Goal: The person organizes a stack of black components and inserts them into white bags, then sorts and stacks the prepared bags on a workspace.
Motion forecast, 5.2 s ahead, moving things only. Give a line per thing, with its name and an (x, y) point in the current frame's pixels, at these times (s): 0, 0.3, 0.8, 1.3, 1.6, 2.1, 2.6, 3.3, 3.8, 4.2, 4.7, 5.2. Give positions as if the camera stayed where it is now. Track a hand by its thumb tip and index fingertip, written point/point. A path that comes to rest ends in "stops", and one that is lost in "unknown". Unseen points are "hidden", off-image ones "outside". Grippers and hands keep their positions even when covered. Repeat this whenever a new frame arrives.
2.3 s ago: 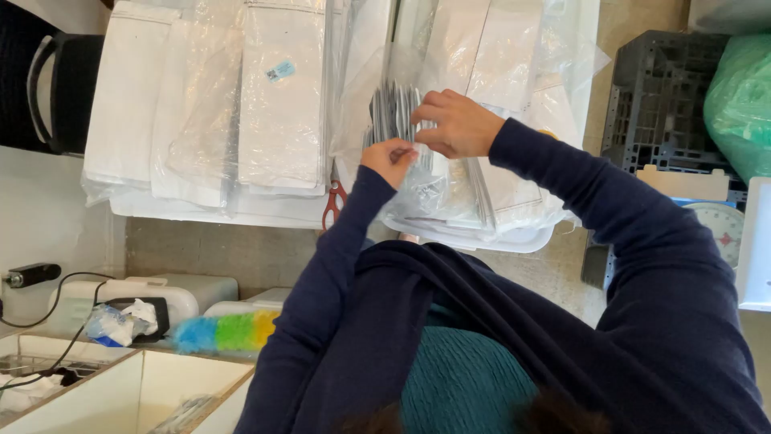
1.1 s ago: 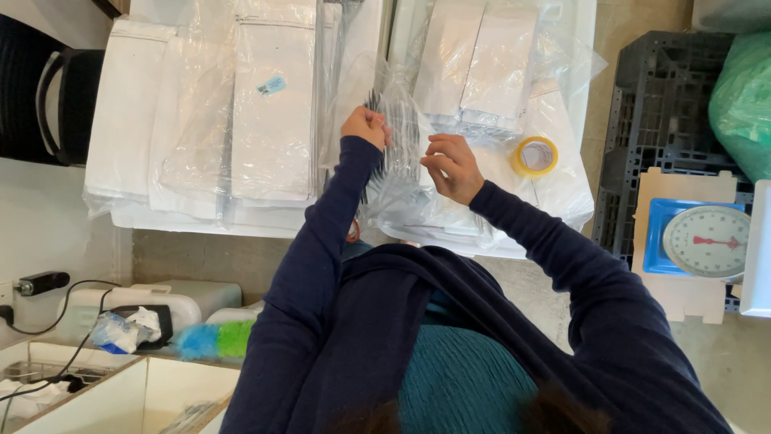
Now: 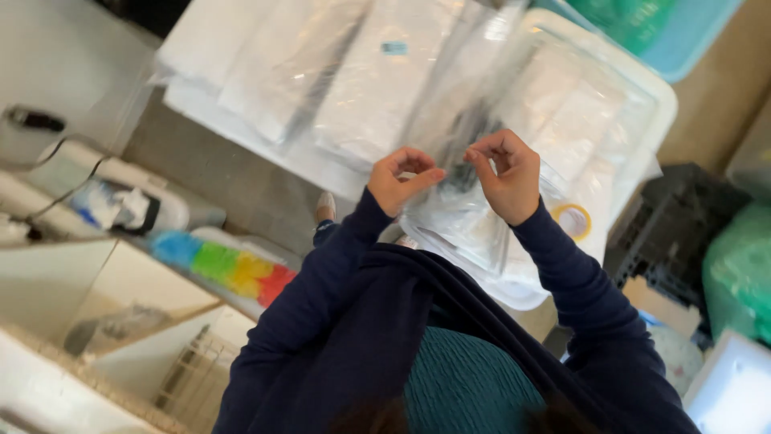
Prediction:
clear plastic bag of gray pouches: (464, 151) (464, 151) (464, 151) (464, 151) (464, 151) (464, 151) (464, 151) (464, 151) (485, 151) stops
strip of clear tape: (455, 165) (323, 156) (195, 142) (210, 114) (213, 117) (215, 139) hidden hidden hidden hidden hidden hidden
left hand: (443, 174)/(432, 161) (318, 161)/(317, 157) (207, 154)/(207, 156) (217, 116)/(217, 125) (223, 118)/(222, 125) (223, 133)/(217, 136) (220, 109)/(212, 119) (298, 115)/(295, 128) (423, 147)/(439, 139) (448, 140)/(443, 144) (454, 143)/(449, 146) (453, 144)/(450, 147)
right hand: (468, 149)/(473, 149) (325, 146)/(327, 145) (181, 131)/(189, 128) (200, 105)/(207, 104) (201, 108)/(211, 101) (185, 106)/(190, 98) (227, 166)/(226, 157) (340, 219)/(347, 212) (443, 190)/(461, 175) (463, 191)/(478, 180) (448, 166)/(457, 148) (449, 166)/(452, 150)

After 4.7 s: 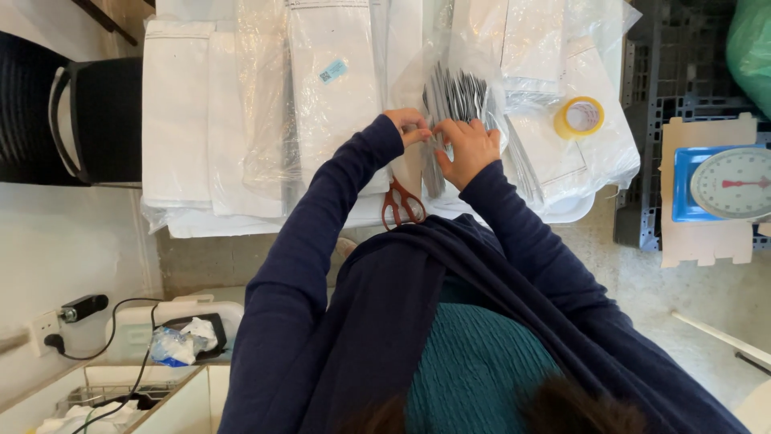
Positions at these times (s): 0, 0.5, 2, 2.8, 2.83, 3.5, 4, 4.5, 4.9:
left hand: (433, 132)/(429, 137) (431, 132)/(430, 136) (426, 127)/(423, 113) (435, 159)/(432, 155) (435, 159)/(432, 155) (409, 154)/(409, 156) (441, 162)/(433, 161) (428, 161)/(426, 164) (417, 160)/(414, 164)
right hand: (440, 156)/(438, 136) (441, 156)/(435, 140) (438, 158)/(436, 152) (433, 166)/(431, 159) (433, 166)/(431, 159) (445, 159)/(444, 161) stops

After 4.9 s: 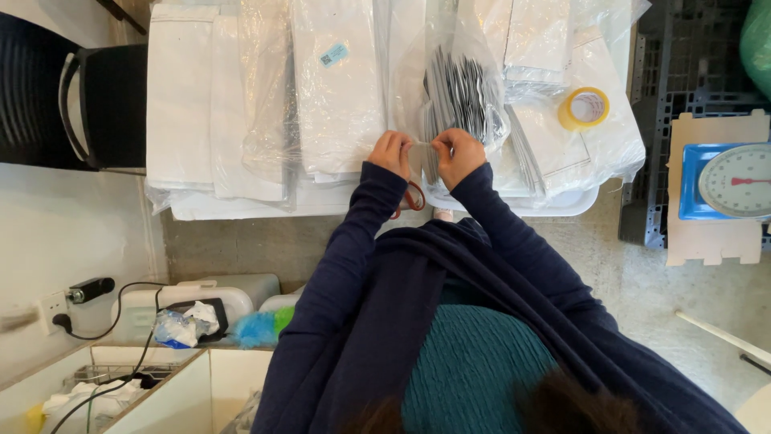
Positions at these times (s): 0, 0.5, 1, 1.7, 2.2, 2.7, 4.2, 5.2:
clear plastic bag of gray pouches: (458, 99) (460, 101) (463, 100) (439, 129) stops
strip of clear tape: (422, 143) (416, 148) (382, 157) (302, 218) (189, 265) (180, 241) (178, 201) hidden
left hand: (411, 141)/(408, 145) (389, 150)/(388, 156) (372, 157)/(372, 158) (289, 218)/(292, 220) (162, 281)/(173, 266) (189, 244)/(177, 247) (182, 199)/(173, 198) (188, 184)/(203, 196)
right hand: (434, 140)/(435, 144) (455, 140)/(456, 145) (462, 135)/(465, 138) (311, 229)/(314, 218) (182, 262)/(186, 259) (168, 243)/(173, 238) (150, 204)/(159, 176) (191, 221)/(190, 194)

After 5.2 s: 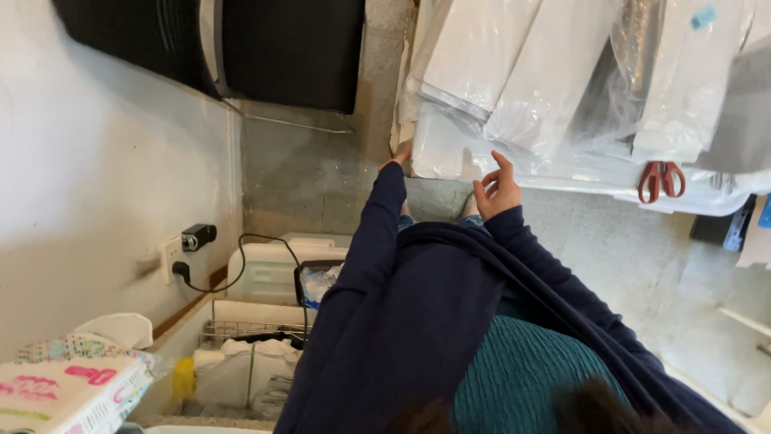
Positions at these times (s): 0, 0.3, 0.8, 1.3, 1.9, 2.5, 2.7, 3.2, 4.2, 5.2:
clear plastic bag of gray pouches: (737, 127) (737, 127) (737, 127) (737, 127) (737, 127) (737, 127) (747, 109) outside (739, 67) (762, 58)
left hand: (409, 138)/(396, 152) (358, 104)/(353, 113) (492, 132)/(491, 132) (675, 218)/(672, 239) outside outside/(745, 55) outside/(737, 80) outside (752, 140)/(722, 149) (751, 139)/(739, 150)
right hand: (475, 185)/(493, 155) (483, 187)/(489, 169) (615, 96)/(616, 104) outside unknown

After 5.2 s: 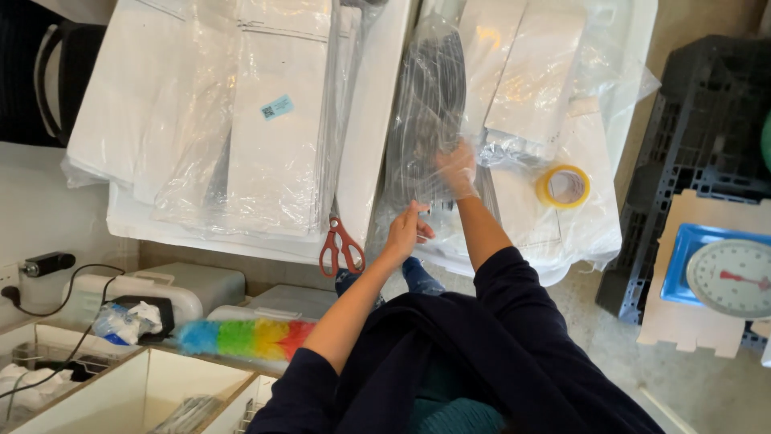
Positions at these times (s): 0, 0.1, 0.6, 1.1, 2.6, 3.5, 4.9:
clear plastic bag of gray pouches: (428, 121) (429, 122) (426, 127) (419, 140) stops
stack of gray-white flat pouches: hidden hidden (460, 228) (500, 293) (340, 179) (331, 176) (329, 181)
left hand: (414, 202)/(429, 211) (419, 200)/(424, 196) (429, 201)/(419, 183) (412, 210)/(432, 217) (346, 212)/(330, 180) (331, 190)/(319, 168) (326, 193)/(309, 177)
right hand: (434, 153)/(446, 146) (437, 151)/(442, 148) (448, 232)/(457, 229) (519, 329)/(530, 328) (333, 221)/(361, 153) (327, 221)/(343, 173) (362, 219)/(338, 192)

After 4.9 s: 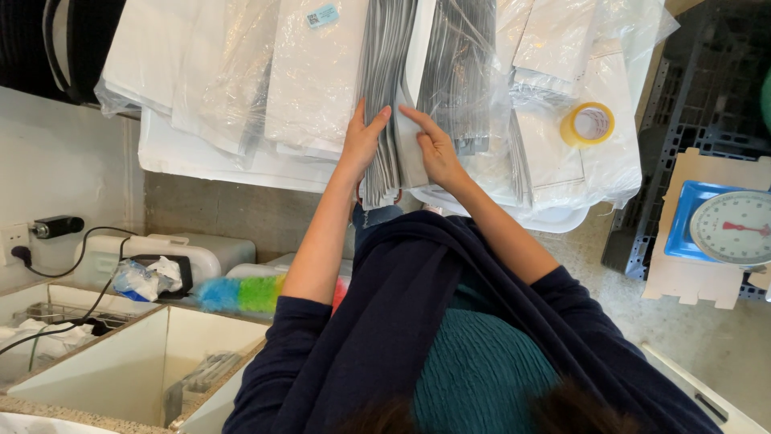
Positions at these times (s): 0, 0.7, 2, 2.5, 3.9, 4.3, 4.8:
left hand: (389, 107)/(362, 100) (388, 107)/(363, 99) (393, 105)/(373, 96) (405, 117)/(386, 93) (396, 109)/(383, 92) (390, 109)/(379, 91) (385, 105)/(375, 91)
right hand: (422, 135)/(402, 104) (412, 138)/(412, 101) (425, 139)/(406, 110) (393, 144)/(398, 121) (412, 134)/(418, 97) (397, 134)/(394, 122) (404, 136)/(400, 122)

